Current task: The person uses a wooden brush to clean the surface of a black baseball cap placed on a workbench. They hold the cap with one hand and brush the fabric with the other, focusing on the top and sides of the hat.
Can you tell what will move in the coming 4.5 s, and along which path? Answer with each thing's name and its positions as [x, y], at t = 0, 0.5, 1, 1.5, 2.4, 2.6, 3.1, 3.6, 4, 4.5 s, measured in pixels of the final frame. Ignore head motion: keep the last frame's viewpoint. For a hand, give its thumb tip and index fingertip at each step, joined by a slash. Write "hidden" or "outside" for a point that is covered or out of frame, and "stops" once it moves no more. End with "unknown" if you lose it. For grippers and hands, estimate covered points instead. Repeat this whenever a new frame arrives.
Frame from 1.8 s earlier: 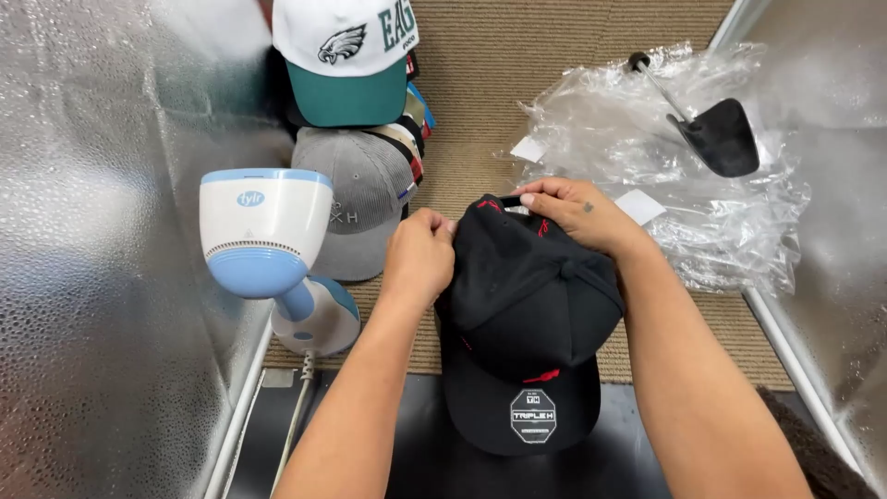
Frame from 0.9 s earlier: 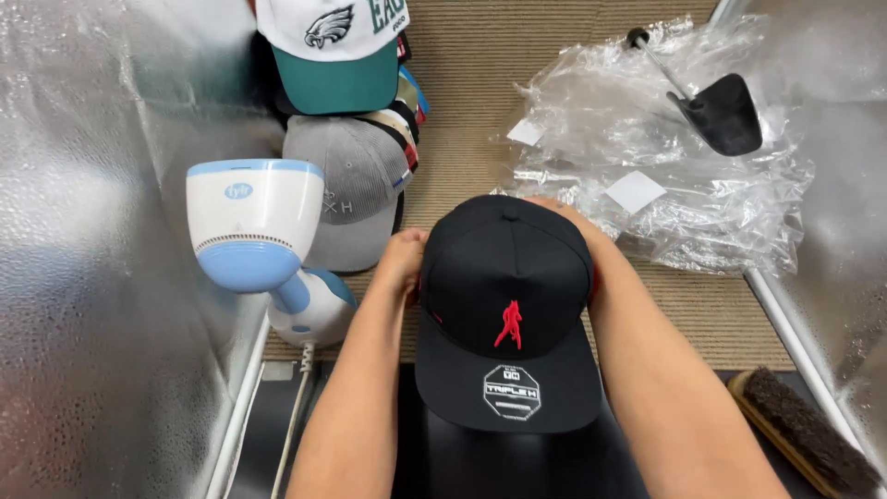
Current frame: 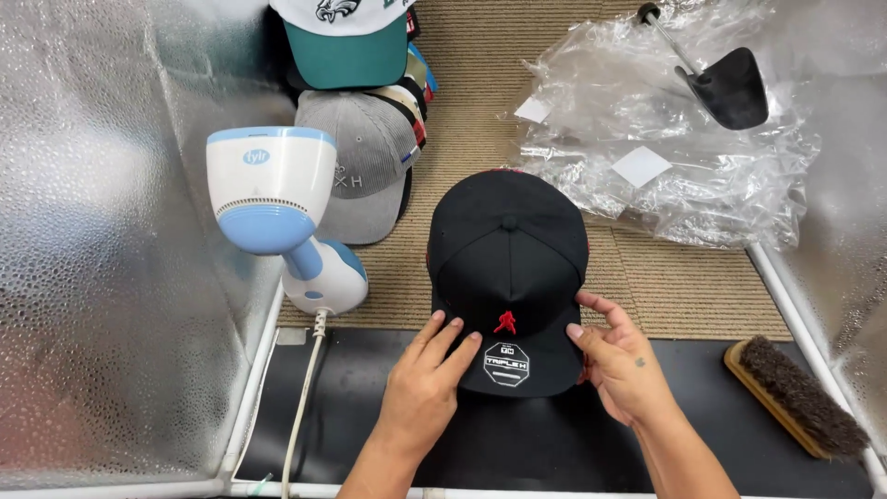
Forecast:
black baseball cap with red logo: [507, 281] [505, 282] [518, 292] [511, 294] [519, 290] [520, 285] [521, 287] [516, 298] [520, 296] [518, 334]
wooden bristle brush: [796, 396] [796, 396] [796, 396] [796, 396] [688, 240] [586, 220] [567, 154] [577, 181] [543, 177] [571, 215]
left hand: [444, 352]/[475, 336] [404, 249]/[397, 235] [428, 244]/[441, 256] [432, 242]/[439, 248] [523, 312]/[487, 267] [548, 293]/[502, 253] [531, 316]/[488, 265] [552, 304]/[479, 260] [559, 309]/[482, 264] [568, 353]/[479, 314]
right hand: [575, 327]/[577, 298] [601, 232]/[584, 235] [579, 229]/[569, 235] [575, 233]/[561, 236] [733, 292]/[764, 275] [594, 262]/[608, 227] [576, 162]/[566, 135] [589, 205]/[582, 169] [549, 175]/[547, 182] [578, 200]/[571, 190]

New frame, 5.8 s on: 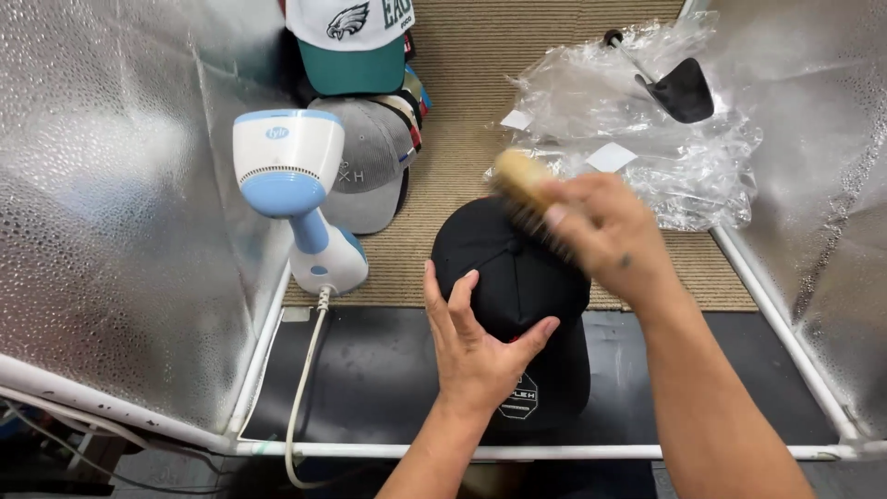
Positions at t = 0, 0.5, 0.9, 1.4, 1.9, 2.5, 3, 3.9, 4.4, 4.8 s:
wooden bristle brush: [541, 202] [485, 231] [546, 188] [499, 214] [549, 171] [523, 199] [504, 208] [598, 261] [603, 302] [620, 249]
left hand: [552, 325]/[475, 278] [550, 327]/[475, 277] [550, 327]/[476, 273] [545, 327]/[472, 276] [550, 324]/[473, 272] [550, 324]/[474, 271] [526, 340]/[481, 267] [552, 340]/[471, 268] stops
right hand: [554, 214]/[545, 188] [492, 239]/[475, 219] [550, 183]/[540, 184] [513, 241]/[500, 219] [557, 182]/[556, 171] [527, 190]/[518, 181] [515, 208]/[498, 195] [615, 270]/[616, 234] [601, 304]/[608, 294] [623, 260]/[632, 239]

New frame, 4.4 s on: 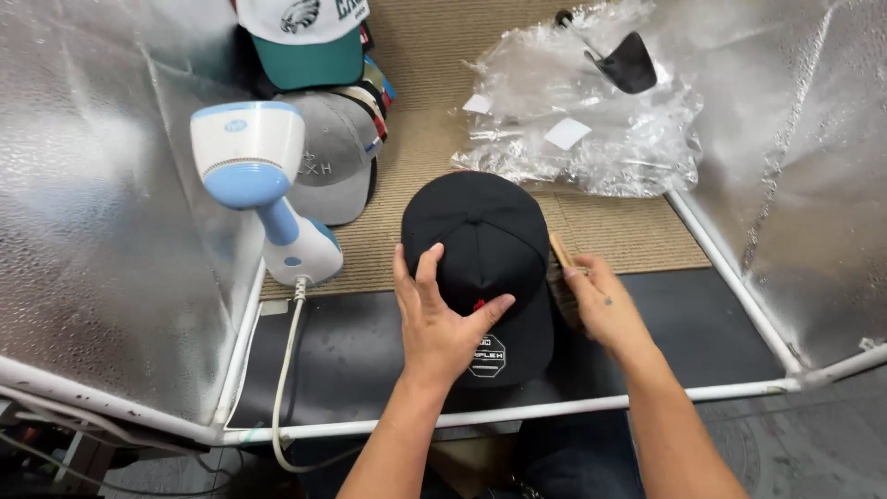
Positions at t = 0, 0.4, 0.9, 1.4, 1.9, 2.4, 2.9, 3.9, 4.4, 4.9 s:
wooden bristle brush: [563, 269] [572, 216] [559, 211] [500, 202] [461, 179] [453, 187] [493, 141] [468, 178] [457, 180] [446, 154]
left hand: [516, 304]/[439, 246] [514, 302]/[438, 243] [514, 302]/[437, 244] [506, 301]/[436, 245] [504, 302]/[438, 246] [506, 301]/[439, 244] [505, 300]/[438, 243] [466, 200]/[453, 179] [458, 202]/[453, 176] [448, 159]/[444, 156]
right hand: [560, 270]/[567, 261] [574, 225]/[583, 207] [566, 200]/[564, 197] [521, 219]/[515, 192] [468, 171]/[464, 164] [471, 193]/[459, 179] [503, 132]/[502, 129] [486, 223]/[522, 181] [467, 271]/[482, 223] [451, 274]/[487, 221]

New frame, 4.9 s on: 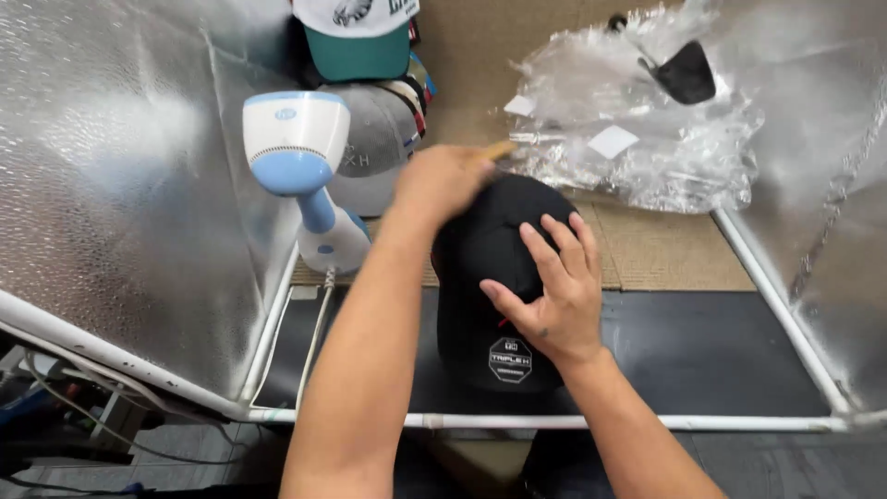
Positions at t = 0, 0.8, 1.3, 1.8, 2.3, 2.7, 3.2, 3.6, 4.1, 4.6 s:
wooden bristle brush: [488, 157] [421, 231] [428, 223] [421, 270] [477, 232] [418, 245] [500, 197] [469, 197] [424, 258] [413, 235]
left hand: [489, 163]/[485, 159] [430, 204]/[414, 201] [428, 227]/[420, 229] [422, 276]/[412, 272] [491, 267]/[477, 222] [426, 261]/[402, 234] [502, 228]/[495, 195] [484, 218]/[466, 193] [425, 263]/[421, 269] [421, 255]/[401, 236]

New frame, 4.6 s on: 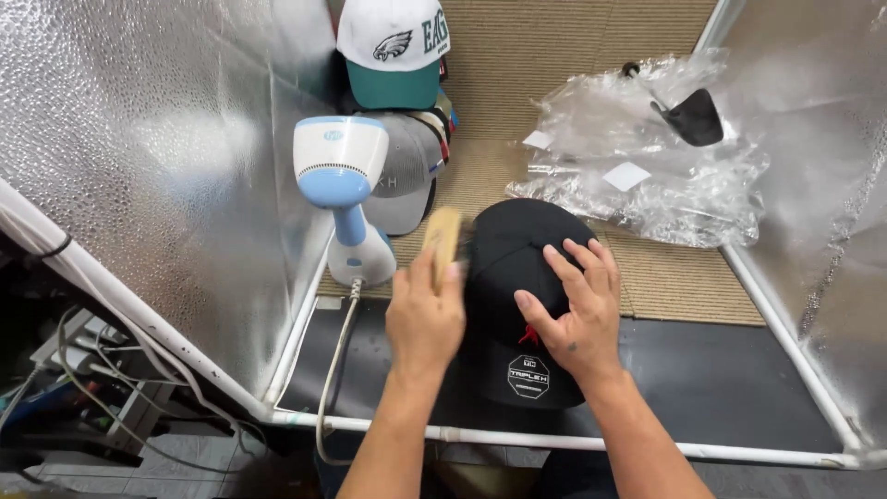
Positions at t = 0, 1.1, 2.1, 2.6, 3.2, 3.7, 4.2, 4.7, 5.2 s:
wooden bristle brush: [443, 249] [556, 205] [452, 234] [482, 204] [459, 214] [446, 260] [442, 288] [541, 295] [503, 278]
left hand: [450, 268]/[432, 251] [547, 226]/[546, 196] [475, 214]/[457, 229] [501, 203]/[487, 204] [460, 215]/[446, 211] [449, 265]/[438, 272] [442, 287]/[432, 279] [548, 331]/[541, 287] [507, 313]/[474, 259]
right hand: [517, 293]/[549, 251] [516, 292]/[548, 251] [522, 293]/[549, 253] [516, 294]/[549, 251] [514, 295]/[548, 252] [513, 302]/[548, 250] [527, 298]/[549, 255] [522, 207]/[532, 207] [522, 205]/[511, 199]

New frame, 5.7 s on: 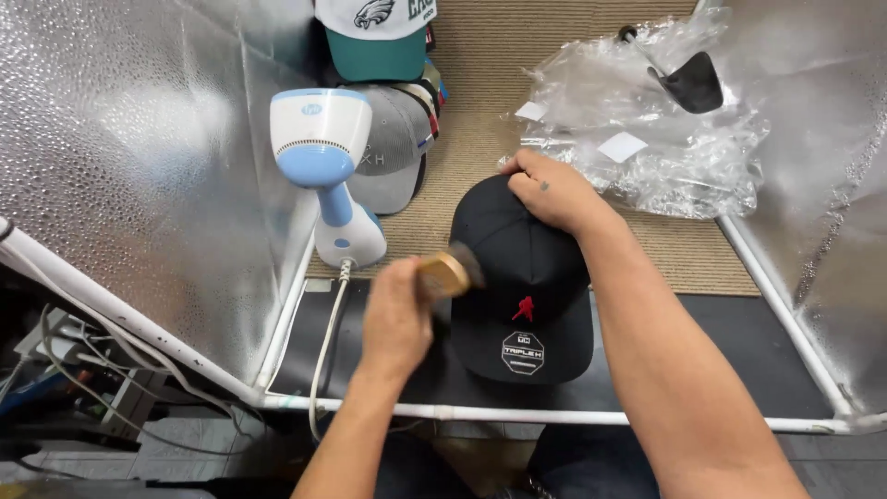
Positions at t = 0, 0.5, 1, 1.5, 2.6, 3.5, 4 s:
wooden bristle brush: [443, 274] [481, 262] [451, 234] [439, 256] [464, 189] [550, 188] [565, 190]
left hand: [424, 290]/[422, 260] [487, 301]/[459, 246] [457, 255]/[424, 211] [440, 251]/[429, 247] [460, 201]/[446, 178] [539, 204]/[542, 179] [560, 195]/[561, 171]
right hand: [519, 180]/[504, 174] [520, 177]/[503, 171] [518, 175]/[500, 172] [521, 175]/[502, 170] [513, 288]/[532, 247] [500, 288]/[532, 251] [498, 287]/[530, 250]

